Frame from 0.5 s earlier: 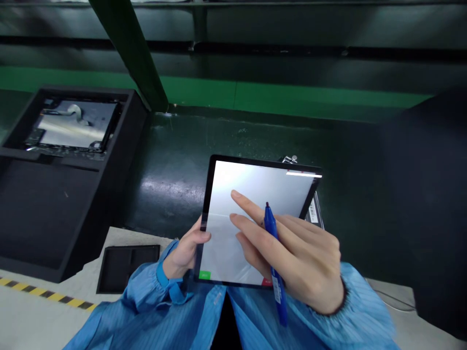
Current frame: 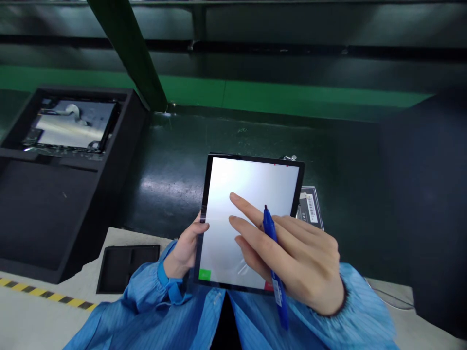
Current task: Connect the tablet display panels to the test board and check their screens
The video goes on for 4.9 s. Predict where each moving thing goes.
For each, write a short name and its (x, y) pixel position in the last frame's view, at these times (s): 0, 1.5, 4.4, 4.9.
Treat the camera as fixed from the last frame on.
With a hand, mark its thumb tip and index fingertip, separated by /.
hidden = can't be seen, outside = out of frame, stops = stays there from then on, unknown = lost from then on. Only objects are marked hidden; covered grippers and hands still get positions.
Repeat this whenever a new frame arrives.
tablet display panel: (247, 222) (236, 216) (240, 176) (241, 176)
left hand: (211, 225)/(224, 208) (196, 197)/(215, 196) (206, 201)/(220, 192) (205, 201)/(219, 194)

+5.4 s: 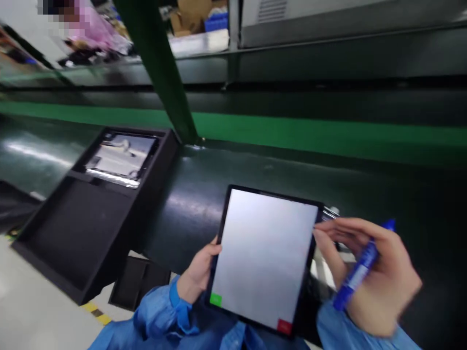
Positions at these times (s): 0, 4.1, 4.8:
tablet display panel: (263, 259) (256, 260) (275, 282)
blue marker pen: (363, 266) (355, 253) (361, 233)
clear protective film: hidden (233, 230) (210, 210)
left hand: (224, 247)/(236, 239) (212, 237)/(234, 249) (223, 240)/(223, 241)
right hand: (306, 234)/(337, 220) (299, 231)/(309, 182) (339, 211)/(316, 178)

